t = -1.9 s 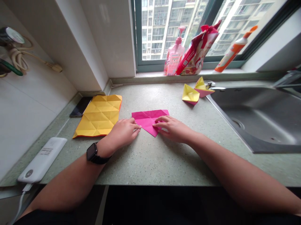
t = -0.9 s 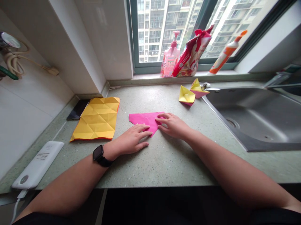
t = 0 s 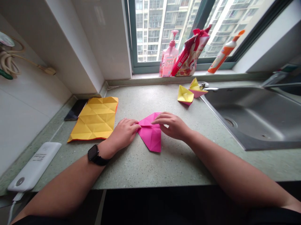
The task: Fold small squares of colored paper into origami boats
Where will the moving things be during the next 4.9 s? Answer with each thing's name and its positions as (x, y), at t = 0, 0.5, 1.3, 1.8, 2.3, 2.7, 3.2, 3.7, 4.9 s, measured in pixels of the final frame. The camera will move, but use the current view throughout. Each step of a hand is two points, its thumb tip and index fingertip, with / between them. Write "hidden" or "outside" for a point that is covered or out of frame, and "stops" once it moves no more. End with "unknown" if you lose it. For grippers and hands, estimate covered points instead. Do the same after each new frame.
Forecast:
left hand: (138, 131)/(142, 131) (145, 140)/(149, 134) (146, 136)/(150, 133) (139, 131)/(145, 127) (135, 126)/(139, 123) (135, 129)/(143, 125) (146, 141)/(151, 134) (146, 142)/(150, 133) (133, 132)/(127, 138)
right hand: (160, 126)/(150, 126) (159, 123)/(152, 122) (155, 131)/(151, 133) (156, 128)/(151, 128) (159, 125)/(152, 122) (159, 125)/(151, 122) (154, 131)/(151, 132) (154, 134)/(151, 134) (169, 130)/(177, 136)

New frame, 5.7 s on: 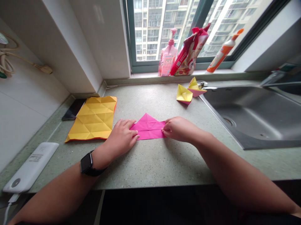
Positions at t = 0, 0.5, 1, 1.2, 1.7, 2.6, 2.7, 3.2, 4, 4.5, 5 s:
pink origami paper: (148, 128) (148, 127) (148, 127) (148, 127) (148, 128) (148, 123) (148, 123) (153, 119) (142, 120) (144, 121) (145, 122)
left hand: (138, 136)/(136, 137) (144, 141)/(146, 134) (141, 139)/(143, 135) (137, 140)/(135, 137) (129, 133)/(133, 133) (134, 125)/(135, 122) (133, 124)/(134, 120) (131, 121)/(133, 112) (140, 143)/(143, 133) (143, 145)/(147, 133) (141, 136)/(141, 132)
right hand: (165, 130)/(169, 137) (157, 132)/(159, 136) (160, 132)/(163, 137) (168, 131)/(174, 136) (158, 130)/(158, 130) (159, 125)/(151, 123) (160, 124)/(152, 122) (158, 121)/(155, 115) (156, 125)/(148, 118) (155, 120)/(151, 117) (151, 127)/(152, 129)

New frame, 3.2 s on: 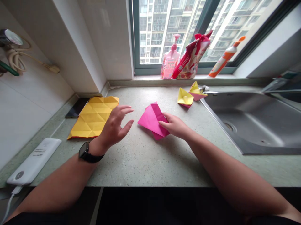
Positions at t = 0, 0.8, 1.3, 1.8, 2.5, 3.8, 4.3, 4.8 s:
pink origami paper: (153, 121) (142, 121) (144, 122) (146, 123) stops
left hand: (132, 121)/(134, 112) (140, 143)/(143, 133) (143, 145)/(147, 134) (141, 136)/(141, 133) (134, 126)/(135, 127) (144, 142)/(150, 132) (144, 142)/(150, 133) (139, 137)/(142, 137)
right hand: (159, 123)/(155, 117) (156, 127)/(148, 119) (156, 121)/(151, 119) (151, 128)/(152, 130) (157, 126)/(153, 124) (152, 132)/(149, 134) (152, 135)/(150, 136) (156, 134)/(157, 138)

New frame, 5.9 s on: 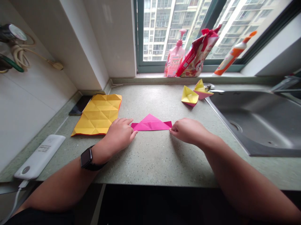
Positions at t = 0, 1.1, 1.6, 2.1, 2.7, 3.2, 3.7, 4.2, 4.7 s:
pink origami paper: (150, 124) (151, 124) (151, 123) (151, 124) (151, 127) (138, 125) stops
left hand: (136, 132)/(132, 135) (145, 138)/(146, 134) (136, 129)/(135, 131) (132, 125)/(139, 125) (138, 133)/(140, 137) (145, 133)/(144, 135) (147, 133)/(151, 132) (149, 138)/(156, 136) (149, 139)/(155, 136)
right hand: (174, 131)/(178, 138) (161, 132)/(164, 138) (176, 131)/(179, 138) (171, 127)/(172, 132) (168, 119)/(165, 122) (159, 125)/(156, 123) (158, 128)/(156, 130) stops

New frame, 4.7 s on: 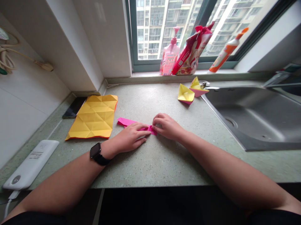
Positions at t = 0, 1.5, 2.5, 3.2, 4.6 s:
pink origami paper: (137, 126) (136, 127) (137, 125) (137, 126) (150, 125)
left hand: (146, 139)/(152, 136) (156, 140)/(156, 130) (147, 138)/(145, 140) (145, 137)/(143, 140) (133, 124)/(134, 125)
right hand: (153, 127)/(153, 129) (156, 123)/(151, 124) (152, 128)/(150, 122) (155, 125)/(154, 118) (163, 117)/(162, 118)

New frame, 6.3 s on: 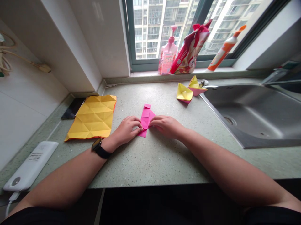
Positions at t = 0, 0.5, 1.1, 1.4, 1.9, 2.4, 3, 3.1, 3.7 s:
right hand: (155, 126)/(147, 129) (152, 129)/(147, 131) (150, 132)/(145, 133) (150, 132)/(144, 133) (148, 137)/(141, 134) (145, 144)/(137, 137) (146, 136)/(143, 134) (146, 134)/(145, 133) (148, 131)/(148, 132)

